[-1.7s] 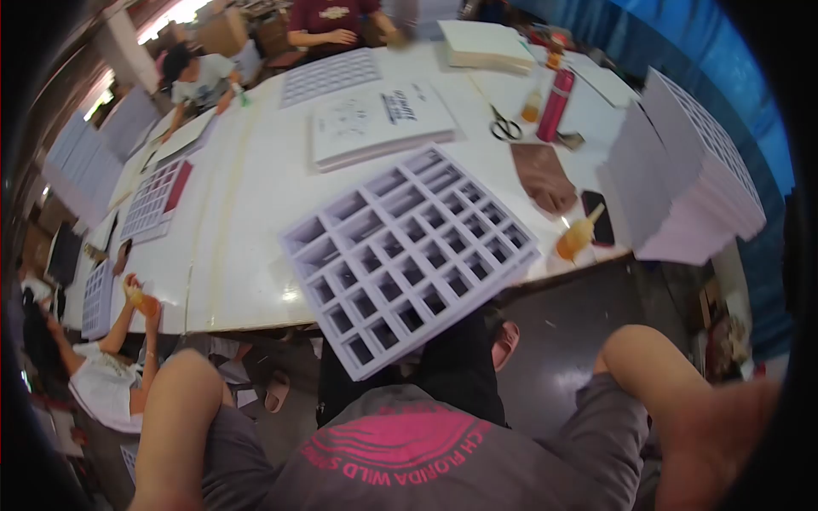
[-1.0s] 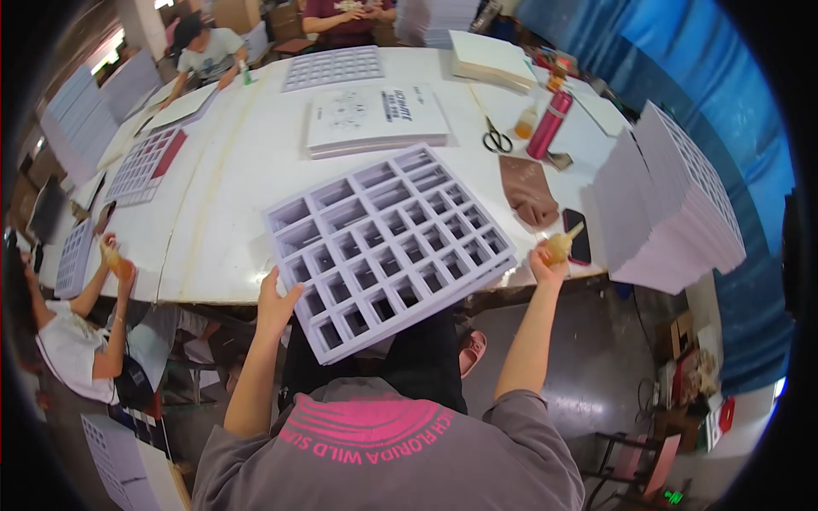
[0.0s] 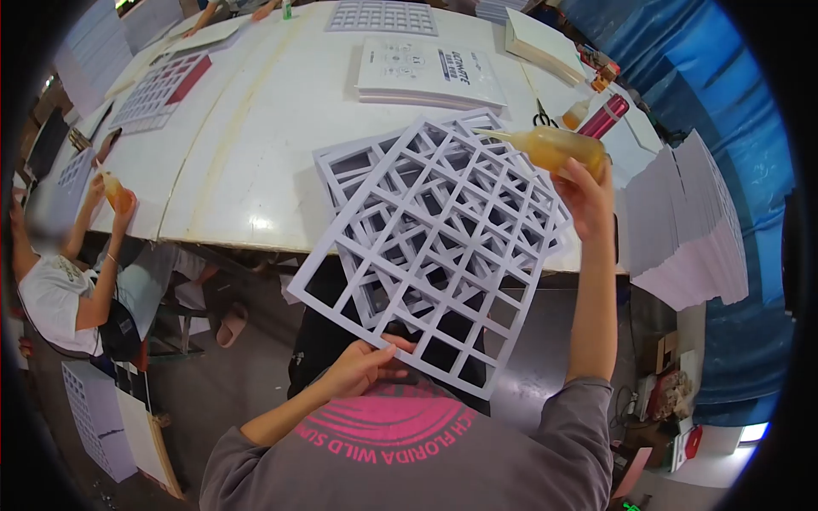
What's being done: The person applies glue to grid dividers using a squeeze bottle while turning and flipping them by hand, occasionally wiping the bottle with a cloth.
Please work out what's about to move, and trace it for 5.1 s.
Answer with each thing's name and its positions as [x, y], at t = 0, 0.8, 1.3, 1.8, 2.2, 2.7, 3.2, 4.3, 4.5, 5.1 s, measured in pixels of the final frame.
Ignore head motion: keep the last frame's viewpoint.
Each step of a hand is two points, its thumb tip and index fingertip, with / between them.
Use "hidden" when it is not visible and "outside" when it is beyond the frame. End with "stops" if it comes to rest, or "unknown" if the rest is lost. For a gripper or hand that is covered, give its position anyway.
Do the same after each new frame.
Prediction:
squeeze bottle of amber glue: [560, 149] [474, 121] [447, 168] [366, 272] [504, 189] [520, 166] [458, 229] [528, 254] [491, 289] [583, 249]
white grid divider: [431, 249] [417, 257] [409, 257] [420, 258] [398, 238] [401, 237] [395, 238] [396, 222] [397, 224] [403, 223]
left hand: [390, 342]/[405, 339] [380, 355]/[393, 345] [382, 353]/[393, 342] [382, 352]/[394, 343] [323, 295]/[338, 284] [356, 336]/[368, 334] [380, 357]/[391, 350] [356, 333]/[364, 322] [357, 334]/[363, 319] [335, 321]/[344, 304]
right hand: [572, 160]/[582, 147] [476, 115]/[498, 120] [458, 166]/[470, 163] [373, 271]/[387, 253] [526, 190]/[522, 189] [533, 164]/[536, 168] [472, 229]/[483, 223] [544, 258]/[548, 255] [502, 295]/[513, 282] [598, 252]/[600, 254]

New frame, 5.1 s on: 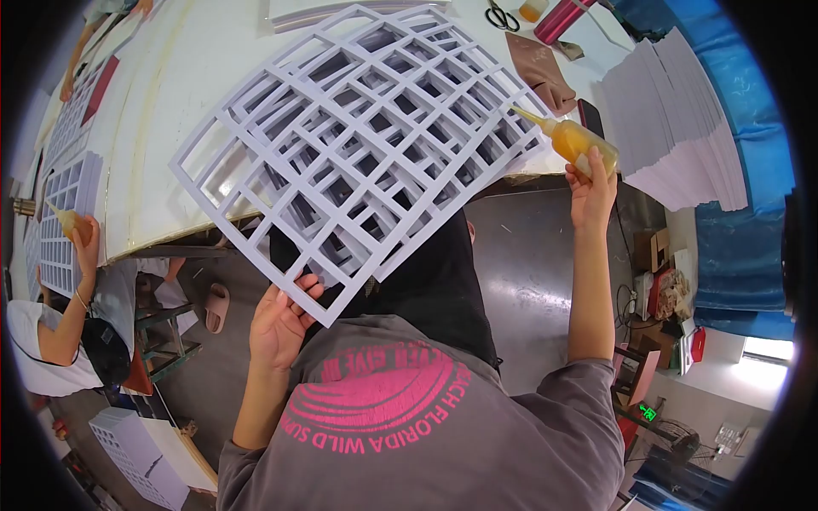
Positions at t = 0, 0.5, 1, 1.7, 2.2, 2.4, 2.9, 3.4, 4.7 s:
squeeze bottle of amber glue: [580, 147] [537, 205] [417, 316] [267, 71] [245, 88] [248, 143] [280, 195] [312, 51] [377, 109]
white grid divider: [343, 149] [333, 159] [323, 171] [334, 164] [330, 167] [332, 164] [317, 168] [312, 173] [297, 171]
left hand: [286, 293]/[294, 267] [283, 296]/[290, 265] [281, 294]/[290, 266] [220, 283]/[232, 260] [222, 286]/[232, 258] [220, 287]/[231, 258] [199, 282]/[209, 257] [240, 305]/[235, 279] [231, 284]/[238, 260]
right hand: [595, 149]/[595, 152] [554, 209]/[556, 201] [436, 324]/[445, 279] [270, 59]/[293, 56] [240, 79]/[270, 65] [242, 131]/[266, 112] [286, 167]/[291, 167] [314, 42]/[331, 42] [388, 99]/[395, 96]

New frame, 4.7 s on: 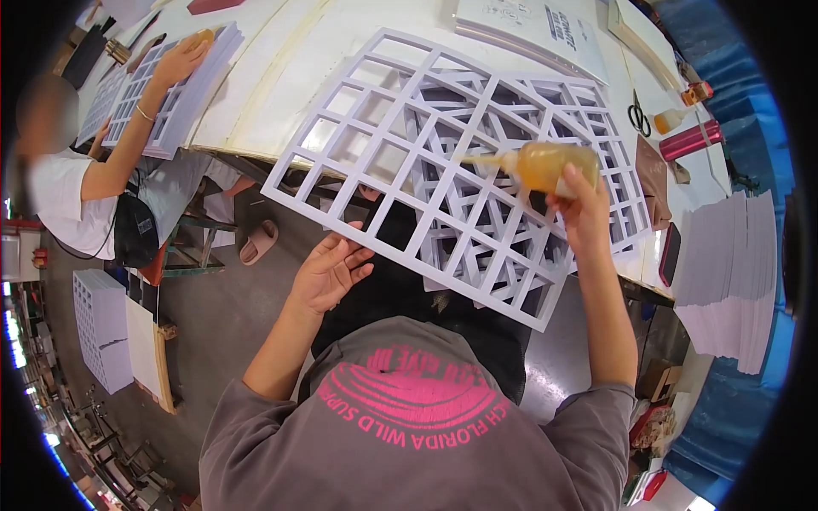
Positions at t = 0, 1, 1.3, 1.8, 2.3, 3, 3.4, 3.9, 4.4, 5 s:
squeeze bottle of amber glue: [553, 167] [594, 215] [577, 265] [646, 209] [592, 306] [612, 316] [608, 323] [640, 223] [620, 175] [621, 172]
white grid divider: [428, 169] [422, 157] [423, 159] [419, 152] [419, 157] [446, 94] [509, 14] stops
left hand: [339, 242]/[355, 224] [336, 223]/[350, 203] [332, 216]/[345, 194] [325, 208]/[341, 188] [328, 206]/[347, 186] [368, 135]/[372, 112] [545, 69]/[541, 67] [512, 131]/[511, 105] stops
right hand: [571, 168]/[568, 164] [611, 218]/[607, 210] [605, 263]/[593, 250] [661, 214]/[655, 213] [609, 312]/[606, 294] [638, 318]/[611, 301] [634, 330]/[610, 309] [658, 241]/[634, 212] [639, 196]/[621, 179] [637, 190]/[621, 178]

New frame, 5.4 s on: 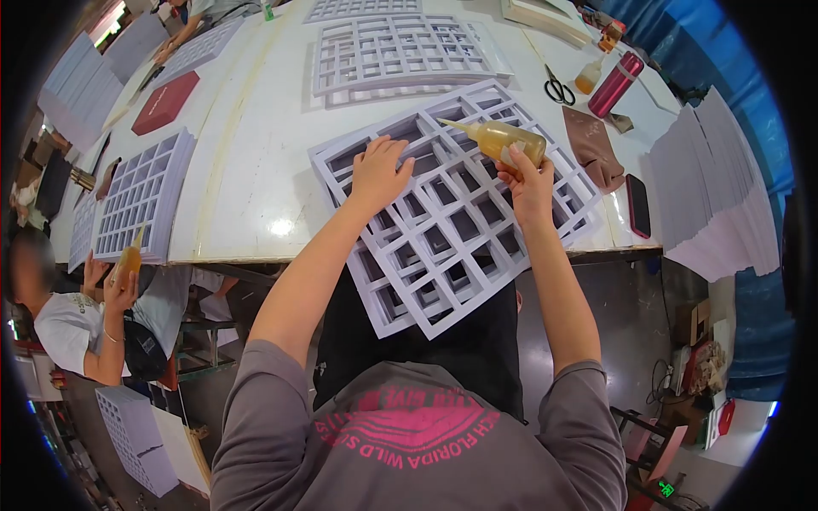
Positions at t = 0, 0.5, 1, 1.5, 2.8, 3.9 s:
squeeze bottle of amber glue: [507, 143] [519, 159] [529, 142] [542, 150] [550, 146] [515, 116]
white grid divider: [458, 201] [458, 201] [458, 201] [458, 201] [447, 209] [454, 259]
left hand: [410, 162]/[404, 143] [410, 163]/[405, 144] [410, 163]/[404, 144] [410, 166]/[403, 150] [360, 200]/[331, 174] [411, 358]/[429, 350]
right hand: [515, 148]/[527, 148] [524, 168]/[543, 156] [527, 147]/[546, 148] [563, 157]/[550, 150] [582, 158]/[553, 142] [519, 112]/[534, 112]

